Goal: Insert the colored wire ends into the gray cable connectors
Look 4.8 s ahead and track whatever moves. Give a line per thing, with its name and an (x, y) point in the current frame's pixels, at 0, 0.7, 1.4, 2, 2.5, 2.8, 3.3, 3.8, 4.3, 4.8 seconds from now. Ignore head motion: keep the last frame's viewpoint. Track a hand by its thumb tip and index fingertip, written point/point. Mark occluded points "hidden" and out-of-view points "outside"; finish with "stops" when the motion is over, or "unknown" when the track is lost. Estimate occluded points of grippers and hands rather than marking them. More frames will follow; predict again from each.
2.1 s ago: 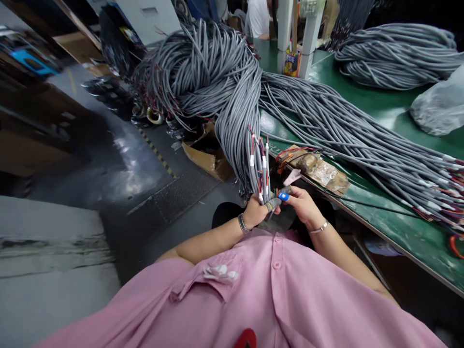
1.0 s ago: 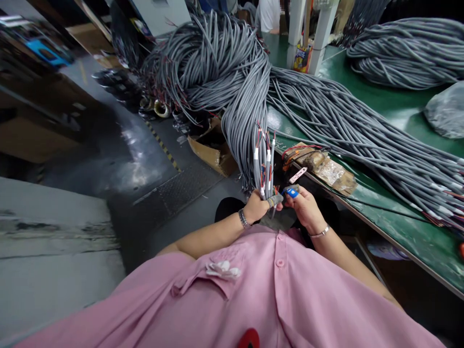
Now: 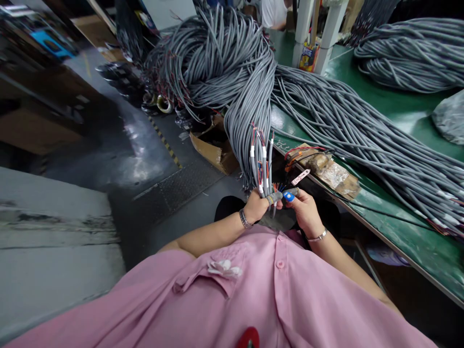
bunch of gray cables with colored wire ends: (262, 174) (274, 165) (270, 166) (269, 166) (265, 167) (268, 166) (268, 166) (263, 167) stops
left hand: (281, 193)/(279, 198) (291, 190)/(286, 196) (289, 193)/(285, 196) (292, 188)/(287, 192) (289, 189)/(287, 194) (293, 188)/(290, 193) (293, 190)/(290, 192) (289, 190)/(284, 193) (290, 186)/(287, 192) (286, 190)/(283, 195)
right hand: (286, 196)/(287, 197) (311, 177)/(299, 182) (317, 173)/(299, 180) (309, 173)/(300, 178) (311, 174)/(300, 178) (310, 174)/(301, 180) (313, 172)/(302, 175) (315, 174)/(299, 178) (309, 174)/(302, 176) (314, 176)/(303, 182)

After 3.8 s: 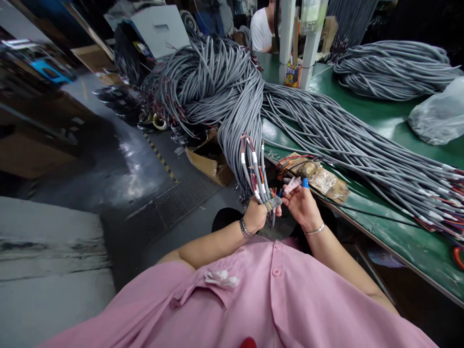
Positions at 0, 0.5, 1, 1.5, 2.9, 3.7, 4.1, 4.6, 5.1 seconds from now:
bunch of gray cables with colored wire ends: (255, 178) (257, 176) (255, 179) (256, 179) (249, 200) (178, 195) (240, 188) (247, 183) (269, 186)
single gray cable: hidden hidden hidden hidden (269, 194) (287, 234) (267, 222) (259, 212) (272, 215)
left hand: (281, 199)/(277, 201) (282, 194)/(280, 200) (278, 198)/(277, 204) (280, 196)/(278, 201) (256, 240)/(264, 231) (210, 207)/(221, 207) (266, 209)/(273, 203) (267, 203)/(270, 207) (280, 213)/(276, 215)
right hand: (305, 181)/(291, 186) (300, 182)/(293, 184) (305, 183)/(295, 190) (300, 182)/(292, 186) (270, 199)/(260, 198) (294, 221)/(291, 231) (269, 217)/(267, 218) (278, 210)/(277, 212) (278, 205)/(278, 207)

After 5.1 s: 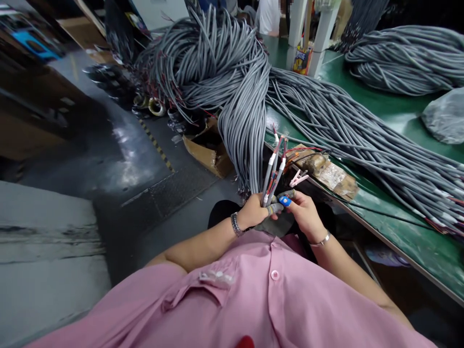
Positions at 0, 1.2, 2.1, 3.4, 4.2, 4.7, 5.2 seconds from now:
bunch of gray cables with colored wire ends: (273, 179) (257, 174) (268, 176) (277, 168) (271, 167) stops
left hand: (284, 208)/(279, 210) (279, 199)/(274, 205) (284, 206)/(277, 211) (292, 198)/(284, 200) (289, 199)/(281, 202) (291, 196)/(282, 199) (288, 200)/(281, 203)
right hand: (283, 200)/(282, 202) (286, 199)/(283, 198) (283, 198)/(281, 202) (310, 175)/(296, 179) (306, 177)/(295, 181) (304, 174)/(296, 179) (310, 175)/(297, 181)

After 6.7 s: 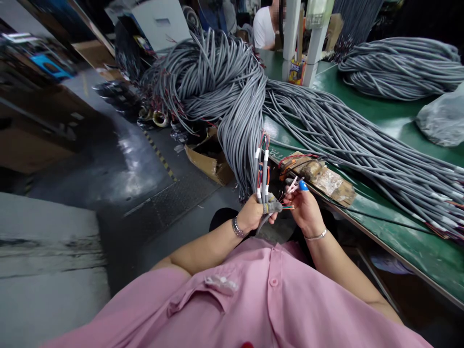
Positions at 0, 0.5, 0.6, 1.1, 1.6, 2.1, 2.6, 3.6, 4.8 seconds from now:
left hand: (282, 206)/(275, 209) (287, 200)/(282, 205) (288, 200)/(283, 206) (285, 204)/(280, 208) (289, 200)/(283, 206) (288, 203)/(282, 208) stops

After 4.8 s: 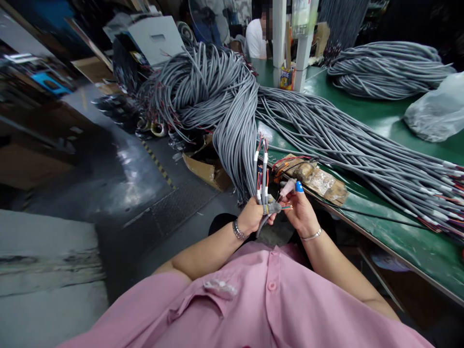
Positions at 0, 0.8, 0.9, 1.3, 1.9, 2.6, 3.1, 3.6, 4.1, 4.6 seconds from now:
bunch of gray cables with colored wire ends: (262, 180) (269, 192) (269, 192) (256, 188) (253, 187) (248, 187) (251, 185) (254, 183) (256, 178) (267, 177)
left hand: (281, 206)/(274, 211) (279, 222)/(273, 223) (278, 221)/(272, 223) (274, 211)/(271, 214) (272, 208)/(270, 212) (271, 206)/(270, 210) (272, 207)/(270, 211) (274, 207)/(271, 212) (275, 205)/(271, 206) (284, 203)/(280, 206)
right hand: (298, 184)/(289, 190) (274, 212)/(274, 215) (273, 213)/(272, 214) (275, 209)/(274, 207) (273, 204)/(273, 207) (275, 207)/(277, 209) (275, 204)/(276, 206) (277, 202)/(278, 206) (302, 191)/(288, 197) (297, 182)/(285, 189)

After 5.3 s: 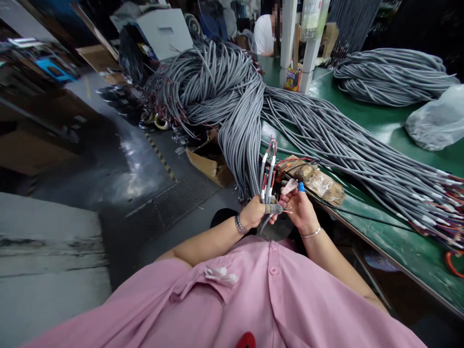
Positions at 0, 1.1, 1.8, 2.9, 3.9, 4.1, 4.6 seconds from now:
bunch of gray cables with colored wire ends: (268, 180) (261, 180) (263, 179) (258, 179) (255, 181) (255, 183) (271, 188)
left hand: (282, 207)/(277, 209) (279, 204)/(275, 208) (282, 200)/(277, 206) (281, 200)/(276, 203) (278, 198)/(275, 202) (277, 202)/(274, 206) (282, 214)/(277, 215)
right hand: (300, 185)/(289, 189) (298, 184)/(291, 187) (298, 183)/(289, 187) (300, 182)/(288, 188) (301, 184)/(288, 188) (293, 191)/(284, 198) (280, 207)/(279, 208)

